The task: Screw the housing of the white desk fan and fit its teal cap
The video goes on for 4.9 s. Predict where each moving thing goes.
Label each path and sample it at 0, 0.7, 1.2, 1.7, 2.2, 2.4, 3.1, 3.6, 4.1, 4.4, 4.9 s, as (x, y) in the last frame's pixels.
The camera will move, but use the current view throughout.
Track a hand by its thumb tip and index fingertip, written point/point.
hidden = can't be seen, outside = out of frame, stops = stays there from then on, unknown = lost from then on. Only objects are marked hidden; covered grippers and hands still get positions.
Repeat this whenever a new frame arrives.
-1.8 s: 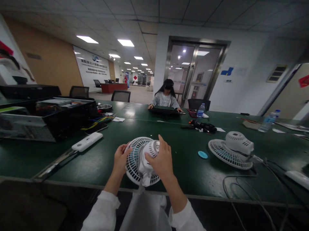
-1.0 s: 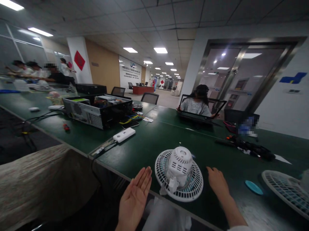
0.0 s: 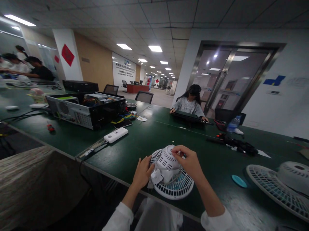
small screwdriver with purple handle: hidden hidden (185, 154) (193, 144) (184, 141) (180, 139) (181, 139) (181, 139) (184, 141) stops
white desk fan: (169, 170) (170, 170) (171, 169) (173, 170) (174, 173) (173, 170) (174, 169) stops
left hand: (153, 164)/(154, 157) (154, 164)/(154, 157) (153, 164)/(153, 159) (158, 169)/(158, 156) stops
right hand: (174, 153)/(171, 154) (172, 154)/(169, 153) (189, 152)/(187, 148) (196, 145)/(195, 146) (188, 131)/(188, 124) (183, 131)/(182, 125) (181, 132)/(179, 127) (182, 131)/(179, 127) (184, 134)/(182, 130) (184, 133)/(179, 129) (181, 134)/(177, 128)

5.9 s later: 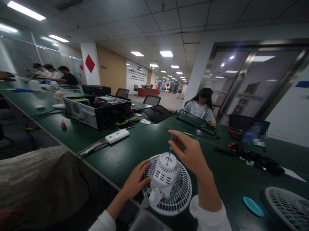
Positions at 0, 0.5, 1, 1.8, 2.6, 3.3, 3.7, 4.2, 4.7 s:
small screwdriver with purple handle: (171, 146) (171, 147) (175, 149) (173, 149) (175, 149) (172, 148) (173, 149) (177, 153) (175, 150)
left hand: (151, 177)/(152, 164) (139, 163)/(142, 158) (139, 163)/(140, 159) (140, 164)/(141, 160) stops
right hand: (171, 141)/(167, 132) (172, 142)/(168, 133) (175, 141)/(172, 135) (173, 142)/(168, 134) (175, 144)/(169, 131) (172, 141)/(167, 132) (172, 146)/(167, 132) (173, 145)/(172, 137) (171, 144)/(169, 137)

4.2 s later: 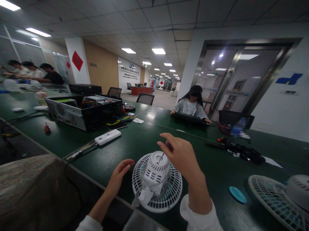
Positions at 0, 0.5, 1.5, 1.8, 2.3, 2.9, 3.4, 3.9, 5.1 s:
small screwdriver with purple handle: (165, 151) (162, 148) (161, 148) (160, 148) (160, 148) (163, 149) (161, 146) (160, 146) (163, 148)
right hand: (160, 144)/(159, 136) (158, 143)/(157, 135) (160, 142)/(155, 128) (159, 142)/(156, 127) (160, 142)/(154, 129) (159, 142)/(158, 130) (159, 141)/(157, 132) (159, 141)/(156, 132) (158, 142)/(158, 133)

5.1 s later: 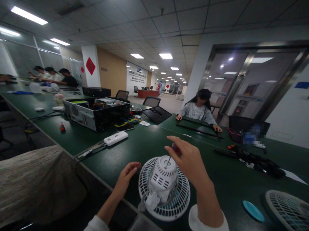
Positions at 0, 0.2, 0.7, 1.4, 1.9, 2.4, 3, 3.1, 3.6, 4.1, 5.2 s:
right hand: (168, 147)/(167, 138) (170, 149)/(168, 131) (172, 147)/(168, 132) (168, 147)/(167, 141) (168, 145)/(167, 140) (168, 148)/(163, 135) (167, 146)/(165, 135) (168, 147)/(165, 132) (171, 145)/(165, 134) (170, 147)/(170, 143) (176, 144)/(174, 136)

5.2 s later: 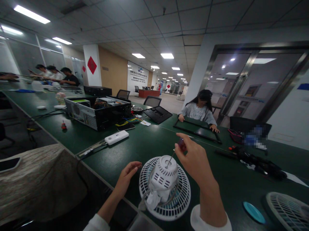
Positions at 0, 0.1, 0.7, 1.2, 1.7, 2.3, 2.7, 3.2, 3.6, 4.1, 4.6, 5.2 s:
small screwdriver with purple handle: (176, 150) (176, 150) (177, 150) (180, 148) (187, 148) (184, 168) hidden hidden hidden hidden hidden hidden
teal round cap: (253, 212) (253, 212) (253, 212) (253, 212) (253, 212) (253, 212) (231, 202) (198, 187) hidden hidden hidden hidden
left hand: (138, 167)/(140, 165) (138, 167)/(140, 164) (138, 168)/(140, 165) (138, 168)/(140, 164) (139, 167)/(140, 165) (138, 168)/(140, 165) (137, 168)/(140, 164) (138, 169)/(140, 166) (143, 176)/(144, 162) (147, 184)/(148, 165) stops
right hand: (178, 144)/(176, 136) (177, 145)/(175, 136) (178, 145)/(177, 138) (181, 144)/(180, 138) (189, 149)/(190, 149) (215, 165)/(216, 168) unknown

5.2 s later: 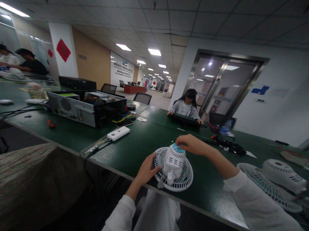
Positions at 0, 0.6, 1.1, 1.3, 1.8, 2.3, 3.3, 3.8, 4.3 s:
right hand: (180, 148)/(177, 148) (179, 148)/(176, 147) (176, 145)/(176, 141) (177, 145)/(175, 142) (182, 149)/(177, 147) (177, 149)/(179, 146) (181, 150)/(178, 148) (175, 145)/(178, 146) (180, 146)/(175, 146)

